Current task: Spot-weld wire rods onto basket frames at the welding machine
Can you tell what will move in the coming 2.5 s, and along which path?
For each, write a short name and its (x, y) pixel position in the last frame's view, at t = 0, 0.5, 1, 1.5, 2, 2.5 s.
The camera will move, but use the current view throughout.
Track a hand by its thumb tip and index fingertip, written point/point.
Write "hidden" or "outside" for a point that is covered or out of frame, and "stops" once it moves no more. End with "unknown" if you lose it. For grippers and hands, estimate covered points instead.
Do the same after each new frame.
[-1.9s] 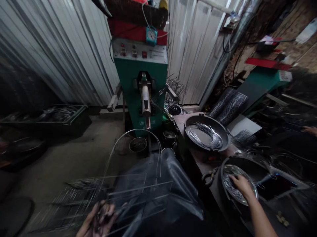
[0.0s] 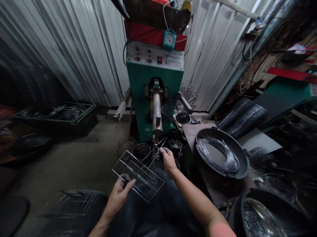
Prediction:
wire basket frame with arched handle: (140, 174) (141, 172) (139, 173) (136, 172) (136, 172) (133, 167)
left hand: (135, 179)/(130, 181) (137, 175)/(133, 178) (136, 174)/(135, 175) (132, 169)/(129, 163) (133, 168)/(129, 164) (129, 169)/(127, 163)
right hand: (160, 148)/(159, 152) (159, 145)/(159, 148) (160, 176)/(157, 179) (154, 174)/(150, 177) (153, 168)/(150, 174) (149, 174)/(145, 179)

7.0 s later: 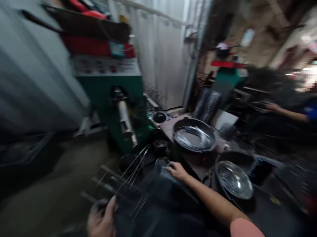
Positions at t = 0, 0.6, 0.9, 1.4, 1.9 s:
wire basket frame with arched handle: (119, 191) (112, 194) (113, 190) (115, 182) (116, 177)
left hand: (112, 200)/(107, 204) (106, 199)/(101, 204) (107, 194)/(103, 199) (110, 184)/(106, 190) (111, 178)/(108, 184)
right hand: (160, 166)/(163, 169) (134, 158)/(136, 163) (132, 155)/(134, 160) (132, 151)/(134, 155) (131, 147)/(134, 151)

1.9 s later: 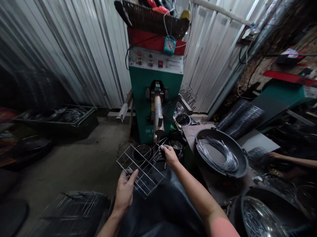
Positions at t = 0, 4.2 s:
wire basket frame with arched handle: (141, 169) (56, 227)
left hand: (138, 169)/(134, 172) outside

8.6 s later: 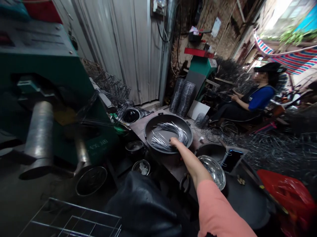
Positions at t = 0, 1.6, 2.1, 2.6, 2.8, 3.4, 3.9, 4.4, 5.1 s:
wire basket frame: hidden hidden (30, 232) (58, 208) (61, 205) (67, 201) (65, 199) (65, 200) (71, 198)
curved wire rod: hidden hidden (109, 158) (101, 163) (101, 162) (104, 157) (103, 156) (101, 156) (108, 147)
right hand: (168, 144)/(169, 143) (166, 115)/(165, 116) (120, 159)/(122, 159) (109, 161)/(109, 162) (110, 160)/(110, 161) (112, 156)/(112, 158) (110, 155)/(111, 156) (110, 154)/(111, 156) (117, 147)/(118, 144)

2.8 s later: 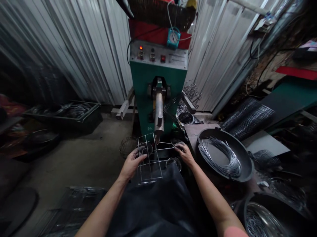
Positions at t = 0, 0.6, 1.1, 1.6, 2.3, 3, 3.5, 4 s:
curved wire rod: (169, 145) (171, 143) (171, 142) (170, 141) (175, 138) (175, 144) (177, 145) (169, 143)
left hand: (147, 154)/(146, 147) (150, 152)/(148, 146) (150, 150)/(148, 144) stops
right hand: (175, 147)/(173, 148) (177, 146)/(175, 147) (176, 144)/(175, 145) (176, 144)/(175, 145) (181, 141)/(181, 139) (185, 147)/(183, 144) (183, 152)/(182, 152) (172, 146)/(171, 147)

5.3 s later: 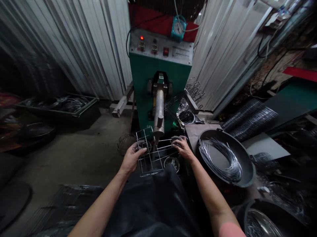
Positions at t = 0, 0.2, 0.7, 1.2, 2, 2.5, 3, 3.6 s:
wire basket frame: (150, 152) (149, 151) (149, 152) (148, 152) (130, 170) (131, 228) (140, 191) (138, 194)
curved wire rod: (167, 142) (167, 141) (167, 138) (168, 138) (159, 161) (171, 142) (183, 156) (172, 169)
left hand: (147, 148)/(145, 142) (147, 147)/(145, 140) (147, 144)/(145, 139) (146, 144)/(145, 138) (128, 169)/(128, 156) (114, 197)/(113, 203) (123, 189)/(135, 196) (136, 199)/(133, 194)
right hand: (172, 145)/(171, 145) (172, 143)/(171, 144) (171, 141)/(170, 142) (171, 140)/(171, 142) (172, 166)/(169, 160) (179, 221)/(171, 205) (175, 225)/(170, 225) (157, 196)/(153, 196)

